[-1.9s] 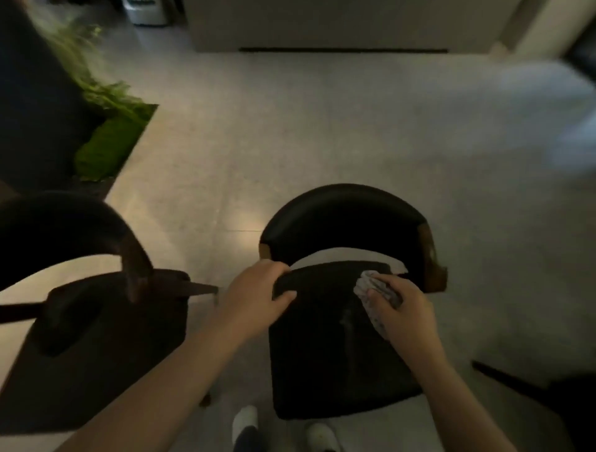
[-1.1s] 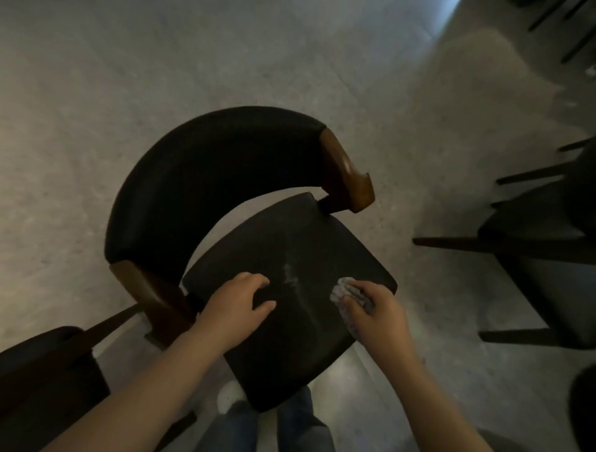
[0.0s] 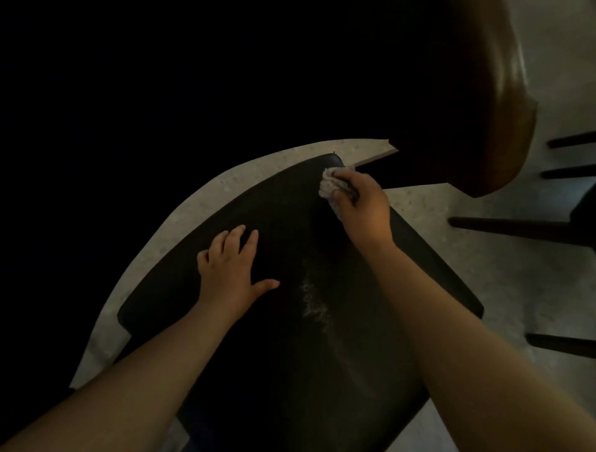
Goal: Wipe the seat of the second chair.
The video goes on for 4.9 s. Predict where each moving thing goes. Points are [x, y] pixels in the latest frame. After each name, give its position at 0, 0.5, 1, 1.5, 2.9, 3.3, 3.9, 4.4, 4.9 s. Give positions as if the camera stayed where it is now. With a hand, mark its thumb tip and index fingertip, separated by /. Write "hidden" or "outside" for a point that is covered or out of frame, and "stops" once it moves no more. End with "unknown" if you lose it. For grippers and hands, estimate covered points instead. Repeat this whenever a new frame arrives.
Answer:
grey cleaning cloth: [335, 186] [322, 204] [323, 163] [307, 172] [332, 165] [362, 191] [369, 200] [392, 219] [393, 246]
left hand: [278, 278]/[254, 223] [278, 276]/[256, 223] [279, 276]/[256, 223] [279, 276]/[256, 224] [279, 277]/[257, 224] [279, 276]/[257, 224] [279, 276]/[256, 224] [280, 277]/[257, 223] [304, 294]/[282, 237]
right hand: [337, 190]/[336, 170] [324, 211]/[318, 195] [319, 166]/[323, 145] [314, 174]/[306, 159] [331, 168]/[330, 167] [363, 203]/[360, 186] [376, 201]/[379, 186] [394, 208]/[397, 192] [395, 230]/[396, 213]

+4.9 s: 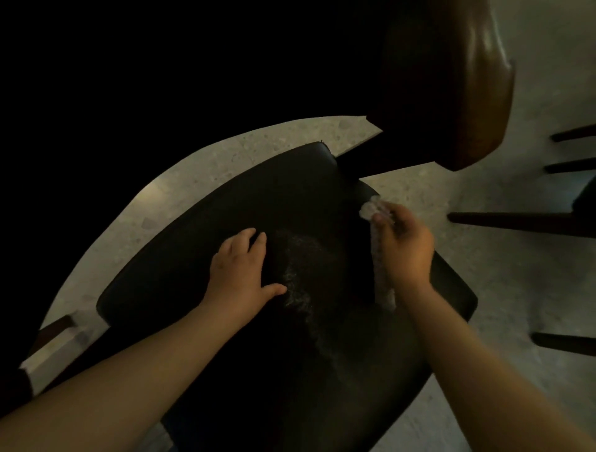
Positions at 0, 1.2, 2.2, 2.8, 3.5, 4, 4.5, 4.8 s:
grey cleaning cloth: [378, 233] [410, 228] [413, 281] [421, 303] [446, 283] [447, 292] [448, 319] [454, 299]
left hand: [285, 284]/[264, 225] [284, 293]/[265, 232] [293, 304]/[267, 241] [305, 334]/[271, 260] stops
right hand: [379, 216]/[380, 199] [414, 227]/[414, 212] [417, 274]/[415, 256] [424, 294]/[418, 278] [452, 270]/[448, 256] [452, 286]/[449, 269] [454, 310]/[451, 292] [458, 301]/[457, 286]

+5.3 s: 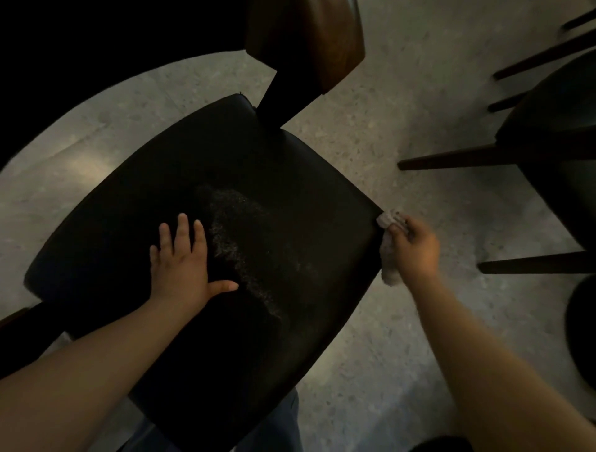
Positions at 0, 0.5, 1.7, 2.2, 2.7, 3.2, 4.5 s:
grey cleaning cloth: [390, 235] [377, 259] [275, 193] [265, 215] [245, 235] [233, 227] [214, 211]
left hand: [237, 283]/[199, 216] [237, 283]/[198, 217] [235, 282]/[190, 215] [214, 273]/[168, 215] [215, 272]/[166, 215] [215, 271]/[166, 215] [198, 271]/[143, 234]
right hand: [393, 223]/[395, 215] [383, 249]/[383, 241] [277, 193]/[267, 175] [266, 207]/[255, 192] [250, 231]/[236, 217] [229, 216]/[219, 210] [209, 195]/[185, 192]

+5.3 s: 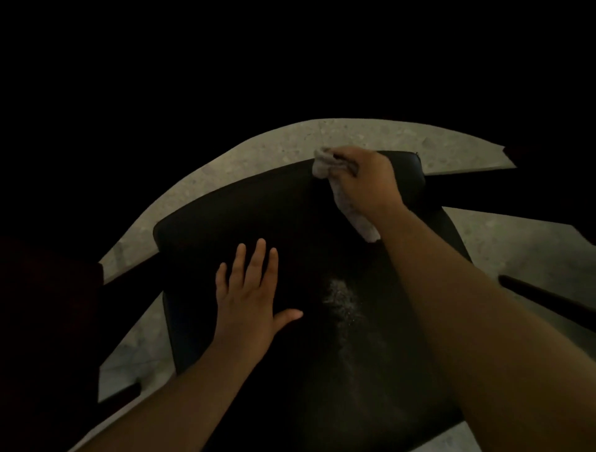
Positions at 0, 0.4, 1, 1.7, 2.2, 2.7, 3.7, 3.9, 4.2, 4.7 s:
grey cleaning cloth: [336, 183] [318, 212] [331, 204] [325, 242] [322, 240] [342, 299] [338, 322] [352, 348] [379, 375] [406, 439]
left hand: [302, 304]/[270, 243] [301, 305]/[270, 243] [301, 304]/[272, 243] [301, 306]/[272, 244] [290, 325]/[261, 265] [274, 337]/[253, 275] [275, 357]/[267, 293] stops
right hand: [333, 166]/[324, 152] [327, 226]/[320, 200] [336, 210]/[330, 203] [333, 253]/[324, 239] [326, 245]/[318, 232] [350, 305]/[337, 290] [335, 332]/[345, 308] [345, 357]/[355, 337] [381, 373]/[400, 359] [429, 433]/[442, 423]

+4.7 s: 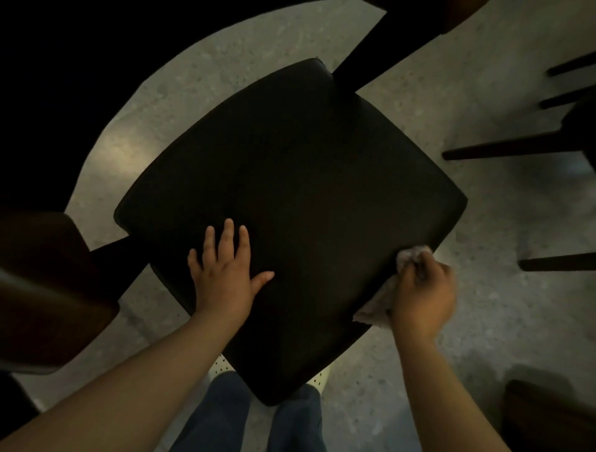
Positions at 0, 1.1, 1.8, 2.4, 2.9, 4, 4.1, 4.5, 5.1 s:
grey cleaning cloth: [399, 278] [398, 277] [410, 322] [344, 236] [375, 277] [307, 275] [278, 267] [405, 320] [398, 328]
left hand: [272, 266]/[242, 222] [293, 279]/[274, 234] [274, 277]/[267, 236] [273, 278]/[266, 237] [274, 278]/[266, 236] [244, 317]/[239, 280] [230, 333]/[226, 295] [247, 328]/[240, 289] [263, 339]/[257, 303]
right hand: [411, 263]/[419, 253] [411, 263]/[421, 257] [421, 305]/[431, 304] [338, 244]/[349, 231] [363, 278]/[371, 271] [297, 284]/[310, 266] [267, 279]/[278, 258] [415, 303]/[422, 298] [402, 322]/[411, 311]

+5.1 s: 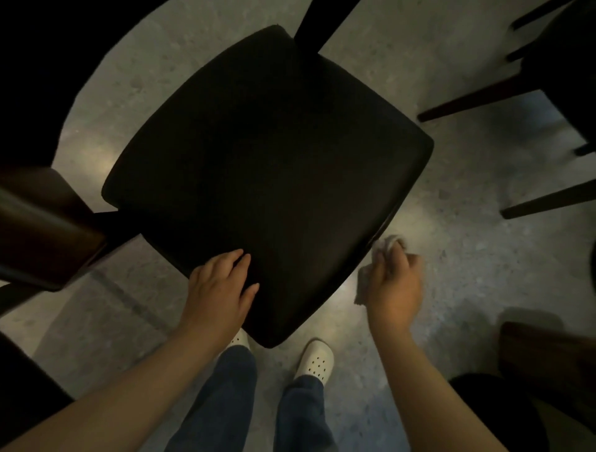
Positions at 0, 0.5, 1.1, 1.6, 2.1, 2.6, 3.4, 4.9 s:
grey cleaning cloth: [378, 261] [400, 257] [427, 195] [388, 235] [402, 208] [433, 160] [415, 171] [375, 261]
left hand: [255, 284]/[246, 255] [291, 270]/[284, 243] [349, 198]/[342, 165] [343, 204]/[336, 172] [340, 205]/[335, 173] [341, 212]/[335, 175] [341, 211]/[334, 175] [309, 263]/[308, 220]
right hand: [381, 254]/[389, 245] [404, 243]/[415, 234] [441, 164]/[450, 152] [392, 217]/[386, 210] [408, 187]/[406, 180] [445, 128]/[443, 130] [420, 157]/[421, 149] [385, 242]/[387, 228]

